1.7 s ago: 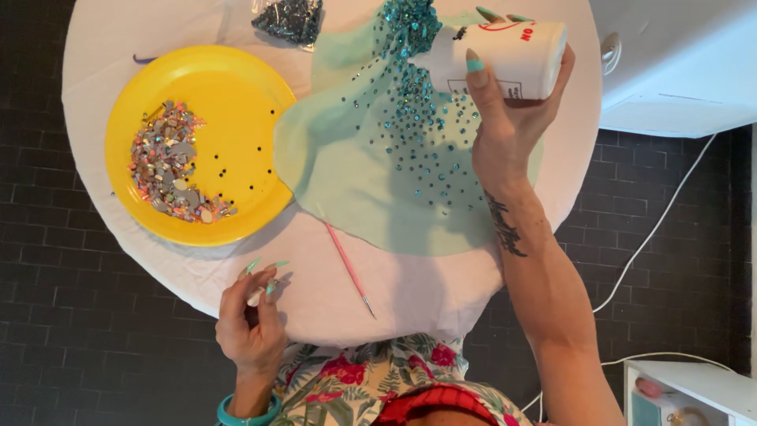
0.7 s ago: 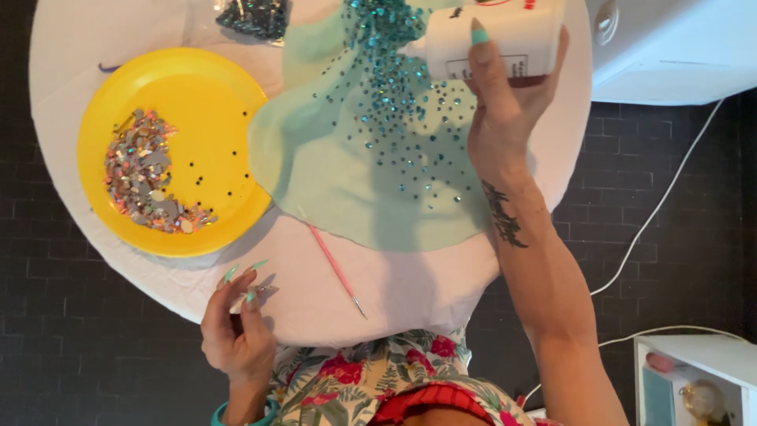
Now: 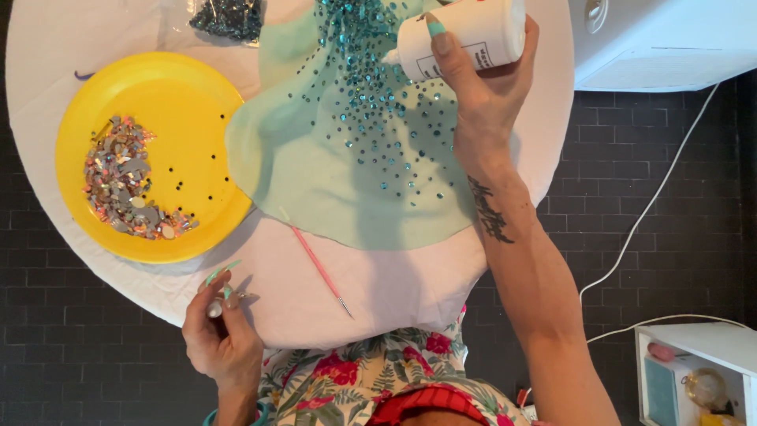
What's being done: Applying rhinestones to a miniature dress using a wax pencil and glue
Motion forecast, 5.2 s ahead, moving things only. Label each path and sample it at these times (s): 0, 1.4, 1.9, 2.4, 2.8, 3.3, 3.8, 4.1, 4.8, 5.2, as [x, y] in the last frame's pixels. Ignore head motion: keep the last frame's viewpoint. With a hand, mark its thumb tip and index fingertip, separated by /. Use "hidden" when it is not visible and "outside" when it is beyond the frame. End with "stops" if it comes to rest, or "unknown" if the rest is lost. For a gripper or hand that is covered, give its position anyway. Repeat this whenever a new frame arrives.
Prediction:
white glue bottle: [459, 38] [433, 49] [432, 50] [461, 39] [445, 41] [449, 42] [437, 42] [449, 44] [441, 42] [438, 41]
right hand: [439, 42]/[484, 9] [411, 62]/[458, 24] [411, 64]/[455, 25] [445, 43]/[492, 14] [427, 46]/[474, 20] [427, 50]/[487, 18] [415, 51]/[476, 17] [428, 51]/[486, 19] [427, 55]/[473, 20] [425, 54]/[471, 19]

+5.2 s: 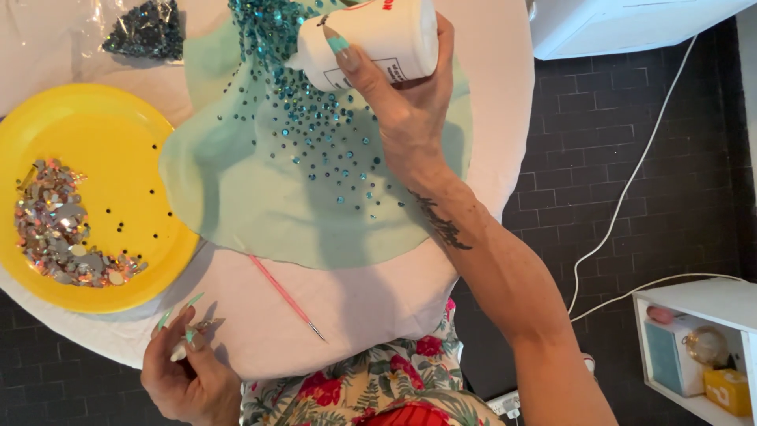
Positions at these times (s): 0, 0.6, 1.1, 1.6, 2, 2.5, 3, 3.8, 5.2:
white glue bottle: [364, 44] [365, 41] [360, 43] [445, 25] [360, 238] [311, 287] [334, 317] [284, 335] outside
small white glue cap: [179, 353] [179, 352] [180, 351] [181, 343] [217, 278] [220, 275] [217, 376] [174, 346] hidden
pink wax pencil: [283, 291] [283, 291] [283, 291] [283, 291] [283, 291] [283, 291] [283, 291] [283, 291] [301, 271]
left hand: [189, 335]/[161, 333] [189, 334]/[166, 332] [190, 334]/[163, 329] [191, 336]/[158, 323] [146, 327]/[148, 274] [146, 329]/[160, 305] outside/[126, 425] outside outside
right hand: [350, 61]/[399, 15] [351, 57]/[403, 10] [345, 57]/[395, 12] [424, 44]/[470, 5] [301, 338]/[361, 221] [240, 403]/[294, 341] [285, 323]/[250, 344] [264, 378]/[268, 347] [308, 274]/[301, 261]

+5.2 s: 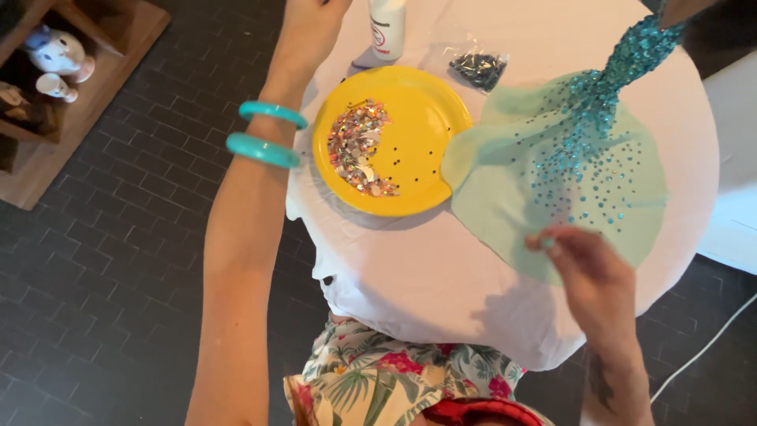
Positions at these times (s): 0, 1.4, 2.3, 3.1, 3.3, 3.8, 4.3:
pink wax pencil: [549, 243] [394, 59] [409, 61] [392, 68] [398, 70] [505, 113] [691, 159]
left hand: outside [354, 227]/[345, 209] stops
right hand: [551, 248]/[551, 237] [394, 59]/[399, 33] [396, 55]/[391, 56] [369, 75]/[366, 79] [376, 72]/[376, 75] [492, 110]/[489, 108] [675, 147]/[665, 150]

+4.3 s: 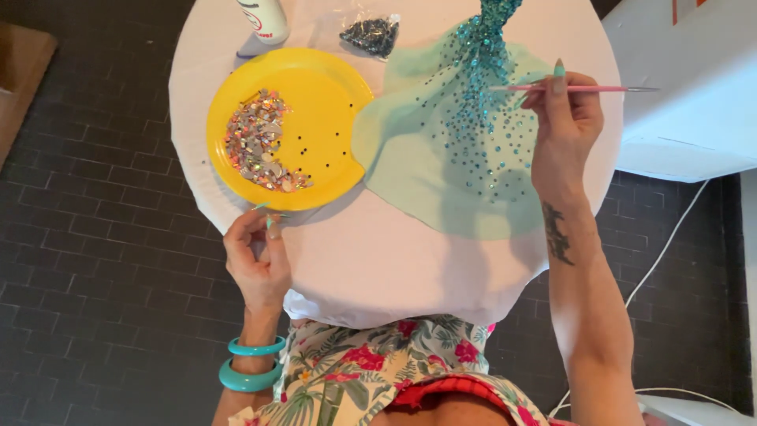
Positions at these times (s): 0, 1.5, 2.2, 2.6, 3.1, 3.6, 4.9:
pink wax pencil: [572, 89] [554, 72] [282, 120] [215, 137] stops
left hand: [271, 229]/[252, 214] [268, 231]/[250, 216] [203, 223]/[213, 209] [222, 227]/[230, 216] stops
right hand: [557, 79]/[550, 84] [540, 60]/[533, 62] [265, 126]/[267, 121] [194, 147]/[197, 147] [197, 153]/[199, 152] stops

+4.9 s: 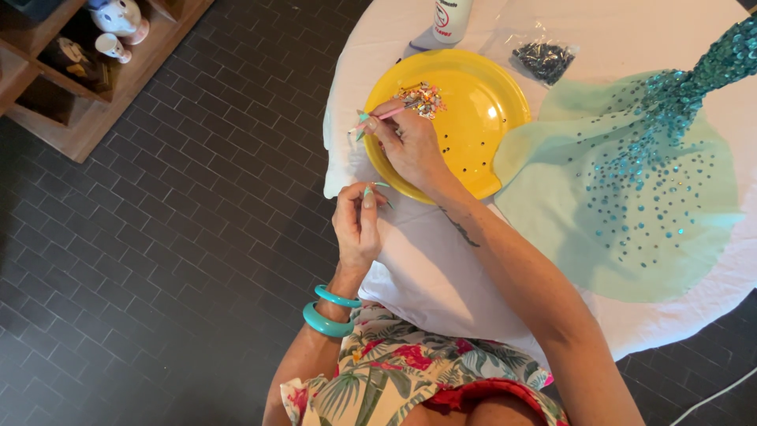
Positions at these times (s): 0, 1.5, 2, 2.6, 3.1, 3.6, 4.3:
pink wax pencil: [390, 114] outside outside [754, 172] outside [748, 173] outside
right hand: [369, 118]/[368, 120] outside/[756, 159] [739, 152]/[734, 154] [735, 153]/[729, 155] [736, 155]/[730, 154] [728, 154]/[723, 156] [754, 161]/[749, 169]

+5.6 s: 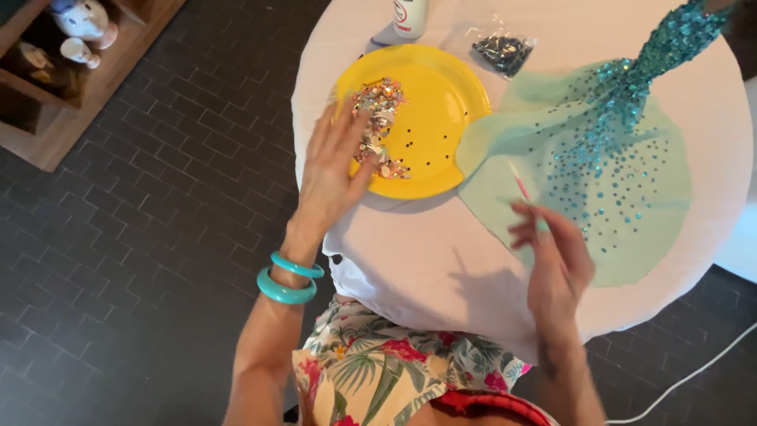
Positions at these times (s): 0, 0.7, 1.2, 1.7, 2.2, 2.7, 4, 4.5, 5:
pink wax pencil: [528, 198] [432, 130] [449, 131] [627, 171] [680, 159] [671, 160] [671, 167] [681, 177] hidden
left hand: [381, 155]/[368, 111] [346, 152]/[324, 116] [346, 151]/[326, 116] [347, 153]/[328, 118] [347, 153]/[330, 121] [343, 151]/[327, 116] [345, 155]/[325, 120] [359, 156]/[345, 123] [377, 163]/[360, 126]
right hand: [545, 228]/[538, 208] [416, 131]/[416, 127] [432, 130]/[431, 126] [608, 154]/[602, 157] [668, 145]/[663, 142] [653, 143]/[648, 141] [657, 148]/[650, 148] [672, 158]/[666, 158] [444, 177]/[437, 142]

